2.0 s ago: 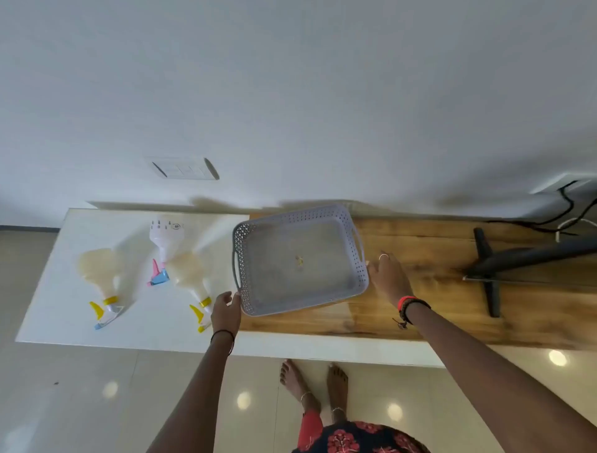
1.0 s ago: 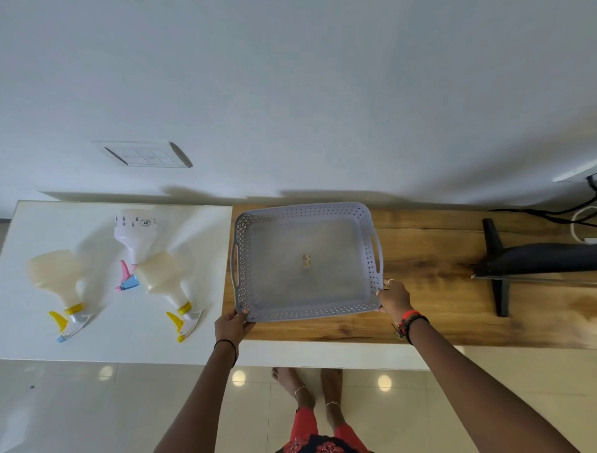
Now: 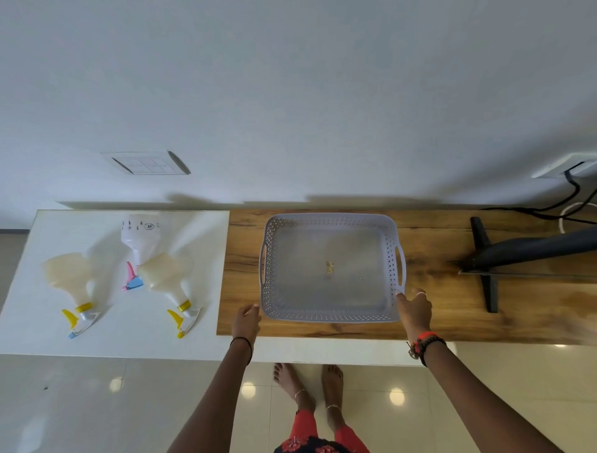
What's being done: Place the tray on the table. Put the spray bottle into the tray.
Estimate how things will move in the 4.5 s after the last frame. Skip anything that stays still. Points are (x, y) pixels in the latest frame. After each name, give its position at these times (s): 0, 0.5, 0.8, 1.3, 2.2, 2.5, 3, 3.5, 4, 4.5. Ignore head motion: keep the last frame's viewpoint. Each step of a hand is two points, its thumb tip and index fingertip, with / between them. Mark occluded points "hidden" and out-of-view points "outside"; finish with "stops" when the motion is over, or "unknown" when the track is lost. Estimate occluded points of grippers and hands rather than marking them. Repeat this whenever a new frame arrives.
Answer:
cream spray bottle with yellow nozzle: (168, 282) (168, 282) (168, 282) (168, 282) (172, 291) (175, 290) (229, 267) (289, 249) (293, 239) (291, 236)
left hand: (256, 306)/(254, 306) (188, 312)/(191, 310) (165, 314)/(165, 312) (154, 297)/(130, 274) (161, 296)/(148, 281) (160, 295)/(155, 285) (207, 276)/(215, 277) (277, 255)/(270, 244) (284, 249)/(281, 238) (287, 254)/(282, 239)
right hand: (399, 295)/(414, 292) (359, 267)/(370, 255) (279, 257)/(284, 244) (182, 265)/(199, 263) (170, 264)/(182, 280) (175, 258)/(181, 271) (235, 256)/(235, 253) (296, 244)/(293, 244) (304, 233)/(302, 234) (301, 229)/(305, 235)

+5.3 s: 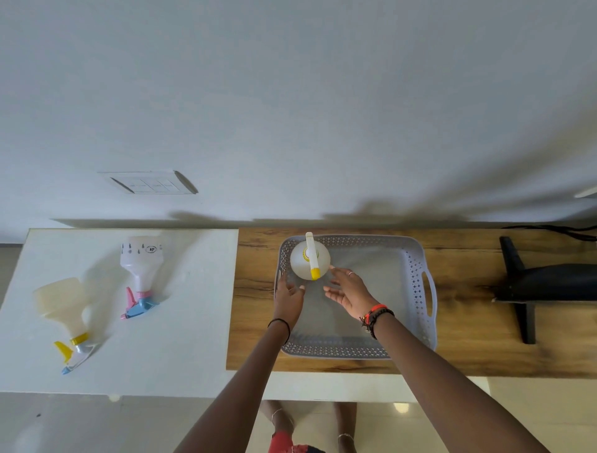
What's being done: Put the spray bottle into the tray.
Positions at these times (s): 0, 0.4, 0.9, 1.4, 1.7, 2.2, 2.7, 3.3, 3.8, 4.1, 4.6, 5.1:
white spray bottle with pink and blue head: (142, 266) (142, 266) (142, 266) (142, 266) (142, 266) (148, 263) (169, 287) (224, 322) (317, 331) (357, 326) (371, 295) (368, 263)
left hand: (303, 289)/(286, 274) (285, 306)/(278, 294) (199, 330)/(198, 322) (125, 295)/(126, 292) (115, 271)/(112, 265) (132, 274)/(124, 239) (151, 298)/(140, 258) (200, 333)/(201, 298) (307, 338)/(312, 337) (349, 326)/(352, 334) (368, 291)/(367, 303) (365, 259)/(362, 272)
right hand: (330, 270)/(329, 273) (319, 305)/(316, 312) (262, 308)/(259, 315) (177, 278)/(178, 282) (148, 254)/(169, 255) (142, 251)/(162, 242) (161, 269)/(174, 267) (233, 301)/(234, 315) (340, 319)/(333, 318) (382, 323)/(371, 320) (395, 286)/(388, 286) (391, 252)/(385, 253)

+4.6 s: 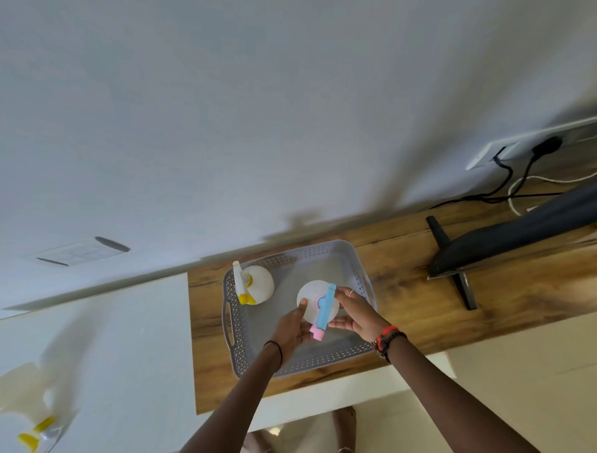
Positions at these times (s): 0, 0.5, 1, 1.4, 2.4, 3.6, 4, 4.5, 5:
white spray bottle with pink and blue head: (318, 303) (313, 272) (314, 269) stops
cream spray bottle with yellow trigger and blue tip: (26, 396) (26, 396) (26, 396) (26, 396) (26, 396) (26, 396) (35, 394) (55, 407) (128, 402)
left hand: (305, 301)/(312, 312) (300, 271)/(306, 283) (301, 270)/(306, 281) (297, 276)/(303, 287) (190, 405)/(201, 401) (14, 414)/outside (22, 411)/(6, 385) (29, 422)/(28, 403) (101, 415)/(119, 401)
right hand: (330, 290)/(327, 291) (322, 259)/(322, 260) (321, 257)/(325, 263) (330, 258)/(329, 268) (251, 362)/(245, 364) (33, 391)/(41, 370) (46, 386)/(48, 374) (53, 388)/(52, 384) (125, 381)/(135, 368)

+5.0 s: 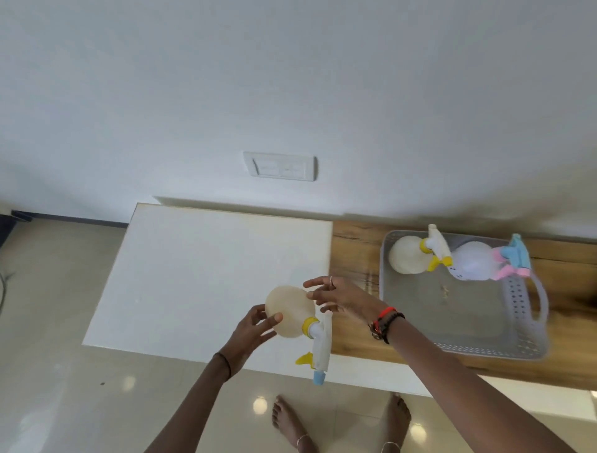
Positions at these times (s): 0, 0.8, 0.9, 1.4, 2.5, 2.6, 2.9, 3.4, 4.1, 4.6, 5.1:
cream spray bottle with yellow trigger and blue tip: (297, 316) (435, 307) (433, 305) (420, 304) (419, 305) (419, 305) (419, 305) (419, 305) (419, 305) hidden hidden
left hand: (287, 318)/(281, 312) (421, 309)/(409, 298) (421, 307)/(409, 298) (410, 308)/(400, 304) (379, 372)/(371, 369) (362, 390)/(358, 388) outside outside outside outside outside
right hand: (310, 296)/(307, 289) (447, 302)/(436, 304) (445, 300)/(436, 304) (432, 297)/(420, 298) (459, 350)/(454, 355) (450, 362)/(446, 366) (409, 413)/(406, 415) outside outside outside outside

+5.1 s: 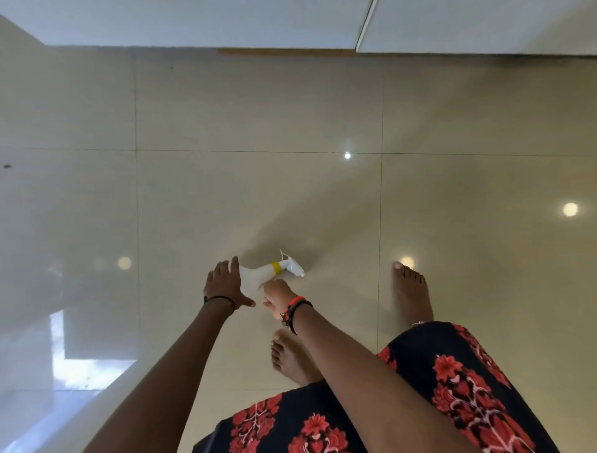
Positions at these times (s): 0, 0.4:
left hand: (255, 303)/(232, 256) (266, 297)/(239, 264)

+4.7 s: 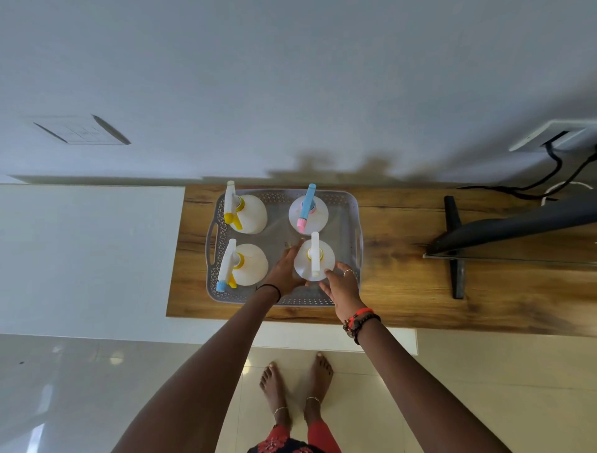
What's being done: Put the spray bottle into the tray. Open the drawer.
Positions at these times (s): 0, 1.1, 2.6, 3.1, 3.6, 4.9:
white drawer: hidden hidden (297, 344) (296, 345) (290, 356) (289, 392)
left hand: (310, 284)/(298, 239) (238, 355)/(240, 348) (196, 371)/(179, 344) (189, 380)/(181, 349) (229, 384)/(238, 352) (241, 418)/(241, 400)
right hand: (326, 272)/(333, 264) (357, 362)/(355, 361) (395, 374)/(414, 353) (393, 377)/(416, 354) (338, 387)/(342, 356) (332, 431)/(319, 442)

